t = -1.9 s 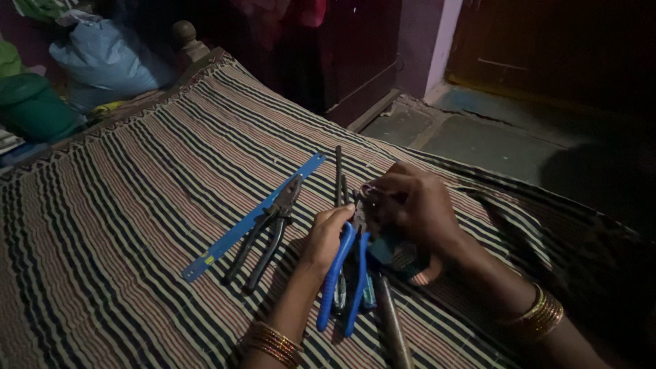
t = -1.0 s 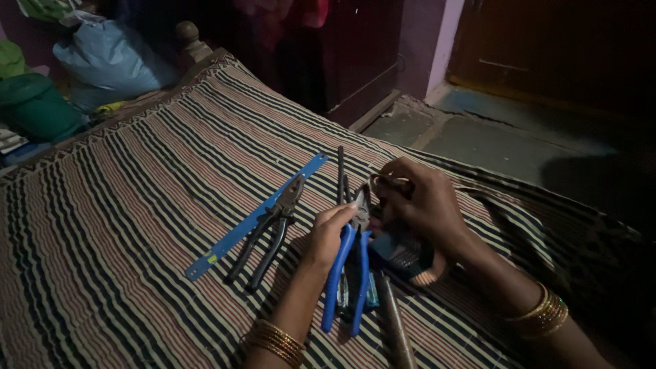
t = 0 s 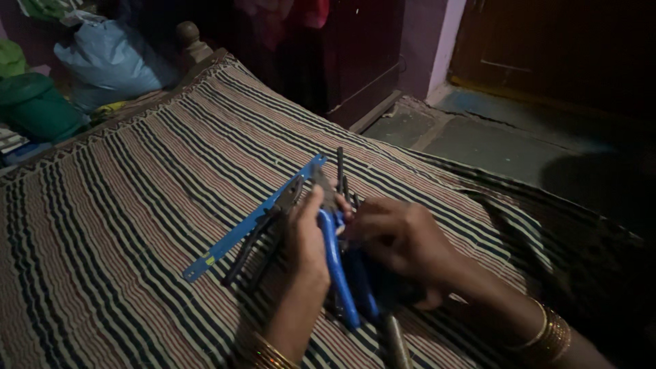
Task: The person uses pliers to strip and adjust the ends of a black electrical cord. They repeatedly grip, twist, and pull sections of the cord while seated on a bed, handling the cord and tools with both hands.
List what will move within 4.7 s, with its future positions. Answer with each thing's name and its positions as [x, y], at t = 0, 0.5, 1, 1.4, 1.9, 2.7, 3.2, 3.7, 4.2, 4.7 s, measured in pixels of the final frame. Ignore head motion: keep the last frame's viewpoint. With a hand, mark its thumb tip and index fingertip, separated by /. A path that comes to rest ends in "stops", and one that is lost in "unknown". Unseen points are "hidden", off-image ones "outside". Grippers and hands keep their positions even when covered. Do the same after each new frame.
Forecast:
blue-handled pliers: [339, 236] [306, 223] [333, 230] [325, 223] [341, 204] [327, 209] [309, 205] [357, 220] [303, 206] [346, 227]
dark patterned cloth rag: [395, 279] [378, 291] [394, 268] [383, 281] [399, 286] [406, 275] [401, 297] [412, 281] [401, 305] [407, 291]
left hand: [318, 189]/[335, 185] [274, 180]/[289, 177] [310, 185]/[300, 180] [305, 184]/[293, 185] [337, 177]/[344, 158] [330, 186]/[332, 184] [306, 175]/[315, 174] [365, 194]/[370, 211] [299, 176]/[308, 177] [324, 195]/[345, 190]
right hand: [362, 245]/[350, 245] [356, 284]/[335, 269] [357, 235]/[354, 210] [356, 278]/[352, 241] [382, 239]/[374, 237] [405, 207]/[402, 186] [360, 256]/[350, 252] [386, 213]/[376, 200] [363, 267]/[350, 269] [367, 228]/[367, 217]

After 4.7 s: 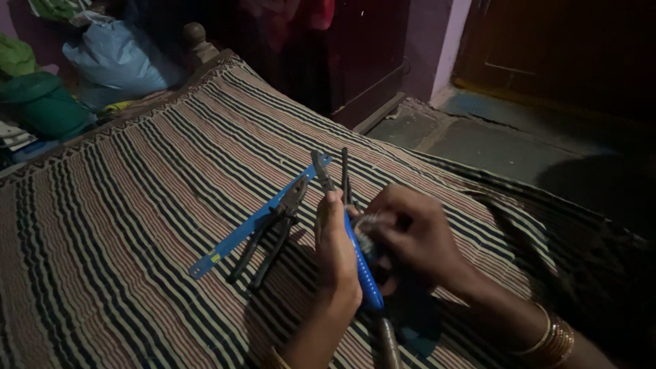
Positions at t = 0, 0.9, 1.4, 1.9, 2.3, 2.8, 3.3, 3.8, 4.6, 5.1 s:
blue-handled pliers: [347, 228] [315, 211] [353, 210] [368, 210] [369, 218] [360, 223] [363, 236] [380, 232] [359, 219] [326, 205]
dark patterned cloth rag: [408, 292] [399, 296] [407, 287] [413, 279] [413, 282] [415, 281] [413, 273] [416, 272] [404, 294] [402, 296]
left hand: [326, 195]/[346, 191] [310, 183]/[291, 184] [363, 200]/[336, 188] [361, 203]/[349, 183] [365, 201]/[362, 185] [365, 194]/[357, 215] [382, 229]/[371, 234] [391, 234]/[378, 245] [359, 187]/[360, 202] [302, 172]/[314, 186]
right hand: [368, 228]/[369, 217] [357, 269]/[361, 251] [380, 238]/[379, 222] [382, 221]/[383, 200] [385, 216]/[374, 203] [382, 203]/[381, 220] [380, 217]/[378, 202] [406, 173]/[398, 203] [371, 221]/[358, 230] [365, 259]/[371, 253]

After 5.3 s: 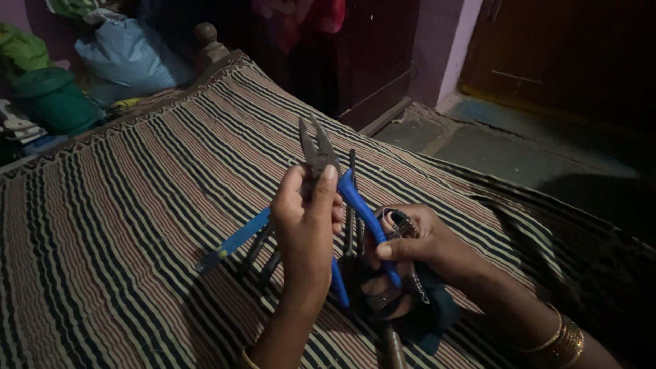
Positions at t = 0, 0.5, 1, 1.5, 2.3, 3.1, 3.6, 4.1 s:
blue-handled pliers: [342, 201] [354, 189] [343, 204] [373, 227] [372, 223] [375, 224] [387, 231] [372, 227]
dark patterned cloth rag: [414, 292] [414, 291] [418, 274] [422, 265] [422, 269] [423, 261] [430, 238] [419, 263]
left hand: [331, 169]/[337, 179] [387, 184]/[363, 189] [361, 189]/[361, 199] [388, 207]/[395, 204] [393, 232]/[393, 209] [393, 241]/[401, 204] [404, 251]/[410, 223] [390, 243]/[403, 209]
right hand: [381, 252]/[377, 247] [384, 245]/[383, 234] [409, 196]/[398, 205] [395, 208]/[391, 186] [396, 214]/[393, 196] [407, 201]/[401, 186] [442, 176]/[432, 163] [404, 203]/[399, 189]

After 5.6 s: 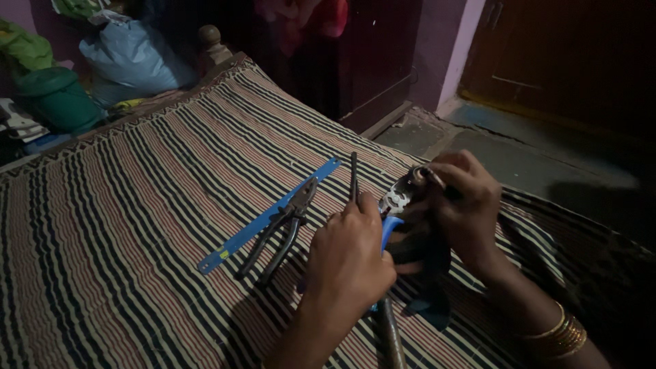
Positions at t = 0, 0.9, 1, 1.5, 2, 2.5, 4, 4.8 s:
blue-handled pliers: [382, 223] [387, 222] [380, 234] [389, 223] [374, 237] [386, 221] [386, 217] [382, 224]
dark patterned cloth rag: [422, 248] [420, 253] [419, 265] [424, 256] [415, 271] [420, 256] [419, 249] [424, 246]
left hand: [383, 258]/[364, 212] [361, 252]/[361, 198] [360, 247]/[358, 194] [358, 251]/[364, 195] [358, 243]/[355, 189] [359, 247]/[364, 193] [358, 241]/[363, 188] [377, 250]/[365, 188]
right hand: [428, 183]/[424, 167] [416, 199]/[413, 179] [402, 205]/[402, 196] [422, 189]/[415, 175] [391, 218]/[390, 196] [412, 193]/[407, 175] [416, 184]/[416, 167] [427, 176]/[429, 162]

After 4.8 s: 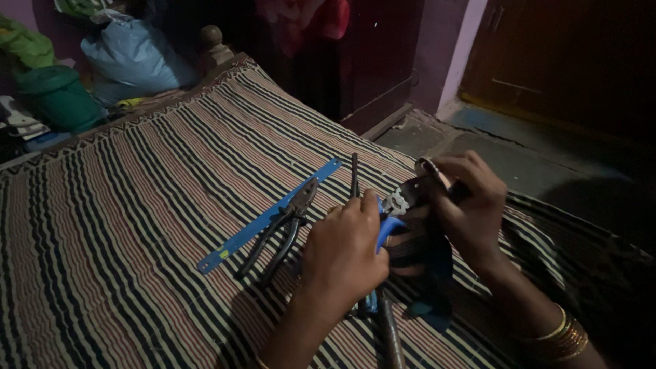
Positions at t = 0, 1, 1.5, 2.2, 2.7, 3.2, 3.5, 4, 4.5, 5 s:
blue-handled pliers: [381, 225] [393, 235] [379, 234] [366, 229] [345, 217] [353, 222] [338, 212] [352, 222] [346, 219] [340, 213]
dark patterned cloth rag: [423, 248] [429, 243] [423, 272] [417, 277] [374, 286] [396, 286] [369, 301] [394, 283] [385, 282] [369, 300]
left hand: [377, 252]/[365, 190] [408, 247]/[399, 246] [390, 229]/[405, 232] [367, 201]/[381, 220] [343, 190]/[341, 225] [356, 192]/[353, 224] [337, 180]/[343, 212] [356, 189]/[350, 221] [350, 185]/[346, 220] [339, 184]/[342, 213]
right hand: [427, 179]/[428, 164] [443, 171]/[443, 160] [400, 212]/[404, 189] [389, 224]/[386, 205] [363, 274]/[360, 265] [369, 256]/[365, 243] [361, 295]/[353, 283] [373, 251]/[360, 237] [370, 254]/[358, 245] [358, 290]/[347, 276]

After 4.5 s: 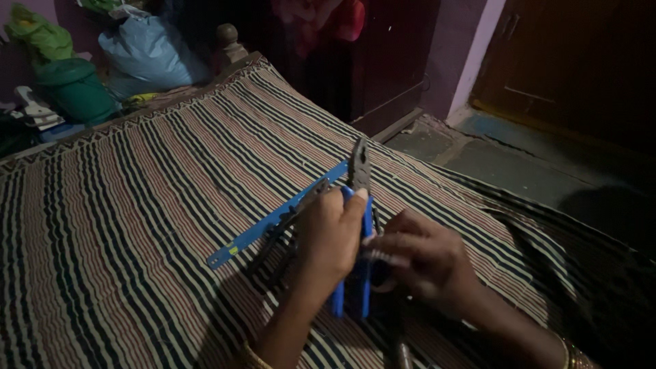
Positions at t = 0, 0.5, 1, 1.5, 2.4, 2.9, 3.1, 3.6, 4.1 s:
blue-handled pliers: [358, 220] [351, 214] [362, 228] [364, 225] [366, 226] [353, 216] [352, 216] [369, 229] [338, 202]
dark patterned cloth rag: [395, 285] [378, 303] [400, 289] [400, 288] [401, 285] [385, 297] [381, 300] [406, 283] [381, 296]
left hand: [363, 186]/[358, 221] [352, 185]/[354, 214] [367, 196]/[363, 229] [366, 193]/[366, 227] [371, 195]/[369, 227] [352, 189]/[357, 216] [356, 183]/[356, 218] [378, 198]/[373, 229] [328, 169]/[349, 189]
right hand: [380, 256]/[369, 246] [367, 292]/[357, 278] [379, 257]/[370, 245] [385, 250]/[374, 239] [391, 254]/[379, 236] [369, 281]/[358, 268] [367, 284]/[354, 275] [398, 242]/[381, 228] [375, 285]/[357, 272]

